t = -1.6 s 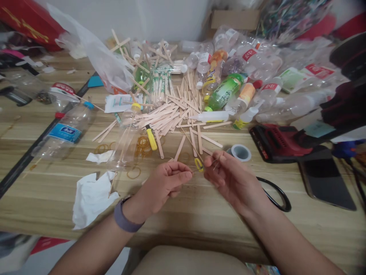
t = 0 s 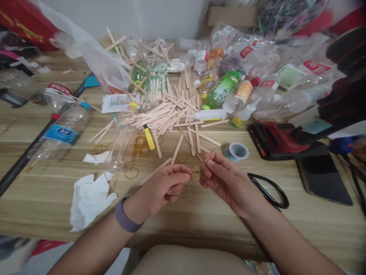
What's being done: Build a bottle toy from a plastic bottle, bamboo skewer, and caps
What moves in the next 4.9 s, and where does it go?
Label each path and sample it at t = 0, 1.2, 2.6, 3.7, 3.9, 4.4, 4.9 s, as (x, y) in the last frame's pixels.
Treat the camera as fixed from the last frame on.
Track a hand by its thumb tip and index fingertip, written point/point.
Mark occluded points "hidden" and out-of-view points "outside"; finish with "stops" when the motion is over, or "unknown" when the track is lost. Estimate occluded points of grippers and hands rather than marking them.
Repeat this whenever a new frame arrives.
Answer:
yellow plastic ring: (197, 171) hidden (193, 175) (194, 176) (194, 174) (188, 176) (202, 165)
left hand: (194, 176)/(188, 177) (191, 181)/(190, 183) (194, 191)/(197, 200) (193, 194)/(197, 202) (193, 193)/(198, 202) (184, 183)/(184, 185) (187, 178)/(194, 174)
right hand: (205, 160)/(208, 168) (199, 173)/(195, 175) (196, 184)/(199, 184) (198, 186)/(201, 185) (197, 187)/(200, 181) (198, 176)/(199, 175) (200, 168)/(203, 176)

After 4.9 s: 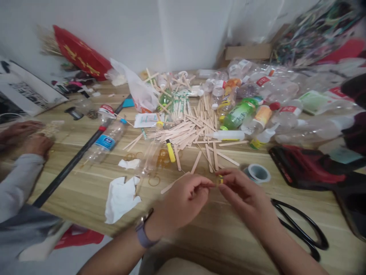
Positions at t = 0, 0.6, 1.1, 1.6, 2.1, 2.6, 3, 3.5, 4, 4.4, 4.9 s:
yellow plastic ring: (221, 181) (214, 181) (230, 228) (256, 218) (281, 209) (304, 200) stops
clear bottle with yellow cap and skewer: (152, 151) (152, 148) (190, 127) (194, 139) (201, 153) (197, 151) (197, 151) (197, 151) (197, 151) (197, 151) (203, 154)
tan rubber band: hidden hidden hidden hidden hidden hidden hidden (161, 155) (200, 194) (194, 223) (195, 202)
left hand: (206, 191)/(213, 188) (155, 162)/(143, 144) (187, 152)/(174, 132) (194, 154)/(185, 137) (186, 151)/(180, 143) (165, 163)/(167, 167) (164, 163)/(166, 168) (161, 155)/(162, 159) (193, 187)/(194, 192) (180, 192)/(183, 194) (189, 203)/(195, 198)
right hand: (219, 183)/(222, 191) (216, 183)/(216, 189) (242, 235)/(242, 242) unknown

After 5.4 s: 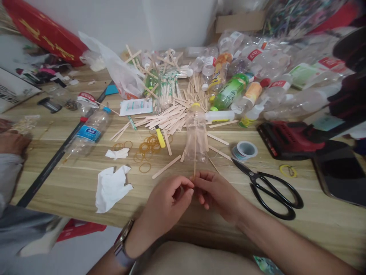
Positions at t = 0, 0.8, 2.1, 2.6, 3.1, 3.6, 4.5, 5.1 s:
clear bottle with yellow cap and skewer: (196, 134) (194, 135) (193, 132) (193, 132) (192, 131) (193, 132) (199, 133) (174, 135)
tan rubber band: (193, 183) (189, 177) (194, 173) (195, 182) (198, 169) (194, 179) (200, 171) (203, 166)
left hand: (188, 188)/(191, 189) (184, 174)/(181, 179) (200, 168)/(193, 175) (202, 167)/(192, 174) (200, 165)/(190, 171) (200, 166)/(189, 175) (198, 167)/(198, 174) (183, 165)/(190, 166)
right hand: (184, 179)/(192, 187) (187, 179)/(189, 186) (194, 169)/(193, 175) (195, 184)/(195, 190) (214, 164)/(218, 171) (192, 180)/(204, 196) (189, 171)/(192, 181) (199, 166)/(195, 168)

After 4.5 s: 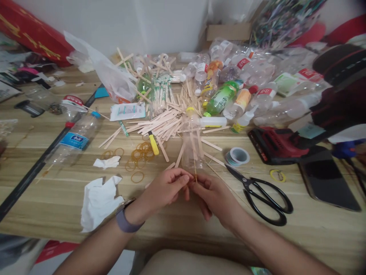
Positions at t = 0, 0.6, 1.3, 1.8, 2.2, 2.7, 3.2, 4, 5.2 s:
clear bottle with yellow cap and skewer: (193, 140) (168, 142) (168, 137) (183, 137) (178, 139) (176, 136) (176, 135) (197, 141) (202, 137)
tan rubber band: (194, 180) (197, 174) (186, 182) (190, 182) (191, 187) (190, 184) (189, 176) (192, 180) (198, 175)
left hand: (192, 176)/(192, 182) (177, 173)/(184, 173) (182, 179)/(180, 188) (196, 179)/(191, 185) (198, 185)/(192, 192) (195, 172)/(190, 181) (193, 171)/(187, 180) (196, 176)/(190, 190) (175, 174)/(185, 172)
right hand: (183, 181)/(187, 190) (193, 176)/(190, 176) (186, 182)/(186, 189) (188, 185)/(185, 192) (186, 187)/(189, 199) (199, 195)/(199, 197) (198, 172)/(219, 196) (184, 185)/(178, 182) (192, 178)/(196, 185)

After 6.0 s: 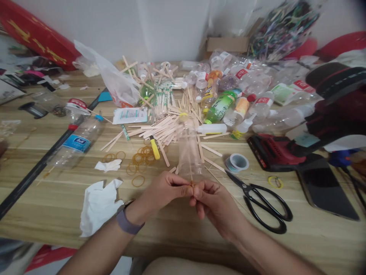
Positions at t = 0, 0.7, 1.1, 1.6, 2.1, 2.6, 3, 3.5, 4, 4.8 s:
clear bottle with yellow cap and skewer: (189, 148) (181, 143) (181, 142) (179, 140) (192, 140) (195, 141) (194, 142) (195, 144) stops
tan rubber band: (192, 186) (191, 186) (193, 188) (191, 186) (192, 183) (196, 183) (195, 183) (196, 183) (196, 179) (197, 177)
left hand: (201, 191)/(192, 205) (199, 184)/(194, 191) (200, 181)/(195, 188) (195, 181)/(189, 188) (197, 184)/(194, 188) (190, 179)/(189, 183) (194, 190)/(193, 193) (196, 194)/(196, 200) (194, 198)/(193, 200) (193, 176)/(196, 178)
right hand: (192, 187)/(193, 198) (190, 187)/(192, 198) (194, 187)/(195, 191) (194, 183)/(206, 207) (185, 192)/(189, 205) (191, 186)/(195, 194) (193, 180)/(194, 192) (194, 180)/(195, 194) (202, 177)/(199, 184) (195, 180)/(197, 191)

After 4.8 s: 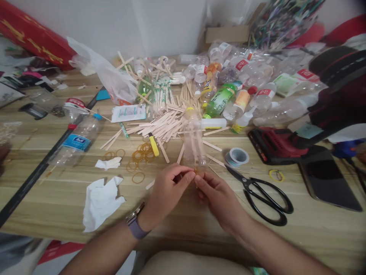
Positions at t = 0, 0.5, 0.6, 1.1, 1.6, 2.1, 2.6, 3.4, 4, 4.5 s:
tan rubber band: (196, 173) (191, 178) (192, 177) (193, 180) (192, 178) (189, 179) (190, 178) (190, 182) (193, 181) (196, 180)
left hand: (192, 172)/(195, 173) (188, 176)/(188, 183) (188, 175)/(188, 184) (192, 187)/(186, 193) (181, 175)/(185, 183) (177, 176)/(180, 183) (179, 181)/(173, 192) (186, 187)/(172, 191) (203, 182)/(194, 194) (205, 179)/(200, 183)
right hand: (193, 175)/(196, 186) (185, 180)/(187, 191) (187, 179)/(188, 189) (189, 179)/(189, 189) (188, 178)/(189, 190) (186, 180)/(186, 189) (188, 179)/(188, 189) (188, 181)/(187, 190) (193, 178)/(194, 189) (198, 182)/(198, 185)

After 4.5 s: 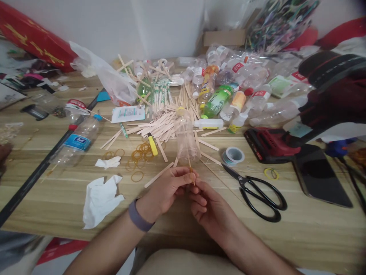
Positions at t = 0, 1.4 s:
right hand: (195, 179)/(195, 183) (193, 192)/(202, 201)

